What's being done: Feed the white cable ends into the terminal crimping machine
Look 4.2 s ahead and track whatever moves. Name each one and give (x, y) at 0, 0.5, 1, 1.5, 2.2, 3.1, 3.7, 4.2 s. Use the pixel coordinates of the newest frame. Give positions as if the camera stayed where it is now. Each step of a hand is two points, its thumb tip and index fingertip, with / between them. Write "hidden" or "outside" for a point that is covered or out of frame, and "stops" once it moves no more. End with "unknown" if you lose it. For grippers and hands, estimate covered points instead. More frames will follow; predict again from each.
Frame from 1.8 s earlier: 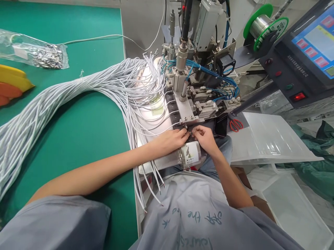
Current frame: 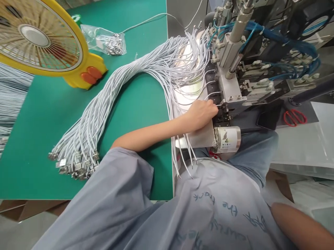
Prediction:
white cable: (217, 106) (222, 103) (207, 103) (207, 103) (207, 103) (207, 103) (207, 103) hidden
white cable: (193, 153) (188, 139) (222, 137) (238, 118) (237, 116) (235, 116) (236, 114) (233, 114)
left hand: (207, 109)/(208, 111) (209, 114)/(210, 116) (241, 128)/(244, 129) (236, 119)/(237, 125) (230, 116)/(231, 123) (235, 119)/(232, 125) (234, 119)/(233, 124) (229, 116)/(226, 118)
right hand: (202, 191)/(195, 176) (189, 140)/(187, 140) (211, 138)/(204, 135) (246, 118)/(244, 116) (243, 116)/(237, 120) (239, 113)/(233, 119) (238, 114)/(233, 118) (235, 115)/(232, 120)

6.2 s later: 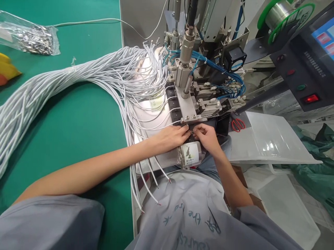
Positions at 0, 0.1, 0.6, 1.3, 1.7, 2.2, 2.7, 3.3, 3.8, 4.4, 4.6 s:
white cable: (189, 132) (188, 133) (184, 135) (183, 140) (164, 132) (164, 132) hidden hidden hidden hidden hidden
white cable: (161, 169) (161, 169) (161, 169) (161, 169) (180, 162) (196, 140) (194, 138) (198, 136) (194, 138) (193, 131) (192, 132)
left hand: (183, 136)/(187, 134) (183, 136)/(188, 133) (174, 138)/(174, 141) (175, 137)/(175, 141) (186, 142)/(186, 141) (191, 139)/(194, 143) (191, 138)/(192, 142) (191, 138)/(196, 138) (189, 135)/(191, 137) (185, 136)/(190, 134) (179, 134)/(187, 131)
right hand: (192, 129)/(193, 132) (192, 129)/(193, 133) (197, 127)/(200, 135) (184, 159)/(183, 161) (181, 163)/(179, 160) (203, 139)/(199, 136) (198, 137)/(197, 133) (197, 137)/(193, 135) (196, 137)/(192, 138) (196, 131)/(192, 131) (196, 131)/(193, 131)

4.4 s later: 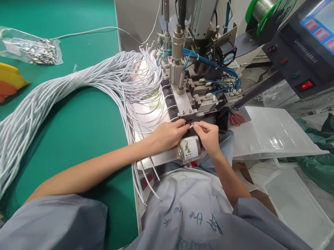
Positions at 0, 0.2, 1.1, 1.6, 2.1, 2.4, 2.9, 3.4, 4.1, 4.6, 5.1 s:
white cable: (190, 126) (190, 128) (188, 127) (188, 127) (188, 126) (187, 126) (187, 126) (183, 130) (180, 129) (163, 124) (163, 124)
white cable: (155, 169) (155, 169) (155, 169) (155, 169) (155, 169) (155, 169) (155, 169) (155, 169) (155, 169) (164, 170) (194, 132)
left hand: (183, 131)/(188, 130) (177, 131)/(185, 128) (176, 133)/(187, 128) (178, 133)/(188, 128) (178, 133)/(187, 129) (180, 133)/(187, 130) (181, 133)/(186, 129) (174, 134)/(173, 137) (172, 132)/(172, 134) (188, 140)/(184, 142) (186, 130)/(189, 134)
right hand: (193, 126)/(189, 127) (194, 126)/(191, 127) (191, 126)/(190, 130) (191, 127)/(190, 130) (191, 128)/(190, 129) (190, 128)/(191, 130) (190, 126)/(191, 128) (189, 125)/(193, 132) (204, 127)/(204, 137) (169, 170)/(167, 170) (199, 131)/(195, 130)

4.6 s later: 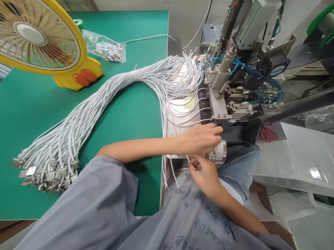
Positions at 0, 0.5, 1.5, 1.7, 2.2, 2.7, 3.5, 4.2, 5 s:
white cable: (189, 160) (228, 132) (226, 132) (224, 131) (219, 128) (217, 128) (217, 128) (208, 120) (199, 121)
white cable: hidden hidden hidden hidden hidden hidden hidden (176, 170) (212, 159)
left hand: (217, 139)/(212, 140) (219, 129)/(220, 133) (219, 131)/(216, 134) (219, 131)/(216, 133) (206, 130)/(211, 129) (205, 131)/(215, 129) (208, 131)/(212, 129) (200, 123)/(200, 124) (228, 154)/(225, 153)
right hand: (193, 162)/(191, 161) (234, 132)/(228, 131) (227, 133)/(222, 135) (226, 132)/(222, 134) (226, 128)/(222, 128) (220, 128)/(219, 130) (219, 127)/(219, 129) (220, 144)/(217, 149) (205, 161)/(202, 165)

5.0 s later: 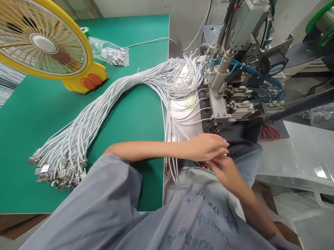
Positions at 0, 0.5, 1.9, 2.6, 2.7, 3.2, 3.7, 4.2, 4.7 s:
white cable: (211, 157) (230, 137) (223, 131) (217, 127) (217, 127) (217, 128) (211, 126) (198, 122) (198, 122)
white cable: hidden hidden hidden hidden hidden hidden (182, 163) (187, 162) (228, 141)
left hand: (227, 152)/(225, 151) (223, 137)/(224, 142) (213, 134)/(213, 135) (205, 131)/(214, 129) (206, 131)/(213, 128) (209, 131)/(212, 130) (200, 128)/(199, 131) (216, 143)/(215, 142) (224, 140)/(225, 145)
right hand: (205, 160)/(202, 164) (229, 138)/(226, 140) (225, 131)/(220, 132) (220, 128)/(218, 129) (219, 128)/(218, 130) (219, 126)/(219, 131) (229, 134)/(226, 141) (190, 166)/(189, 170) (228, 143)/(230, 137)

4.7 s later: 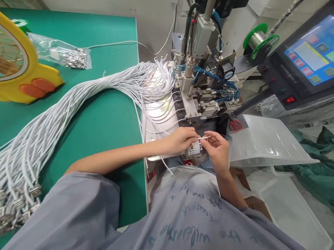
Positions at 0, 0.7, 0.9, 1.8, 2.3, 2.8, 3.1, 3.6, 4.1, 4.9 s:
white cable: (201, 138) (201, 134) (200, 134) (197, 127) (193, 126) (192, 126) (192, 126) (191, 128) (182, 122) (175, 122)
white cable: hidden hidden hidden (169, 165) (169, 165) (169, 165) (169, 165) (169, 165) (169, 165) (202, 136)
left hand: (197, 138)/(199, 142) (195, 136)/(198, 139) (198, 137)/(200, 140) (188, 132)/(191, 132) (180, 132)/(191, 129) (183, 131)/(190, 130) (185, 132)/(189, 131) (181, 133)/(183, 133) (175, 126)/(177, 127) (199, 136)/(199, 139)
right hand: (201, 140)/(202, 134) (202, 135)/(200, 140) (201, 133)/(197, 137) (201, 128)/(198, 128) (195, 127)/(194, 130) (194, 126)/(193, 129) (194, 126)/(193, 128) (193, 125)/(196, 131) (181, 154)/(181, 158) (206, 135)/(200, 134)

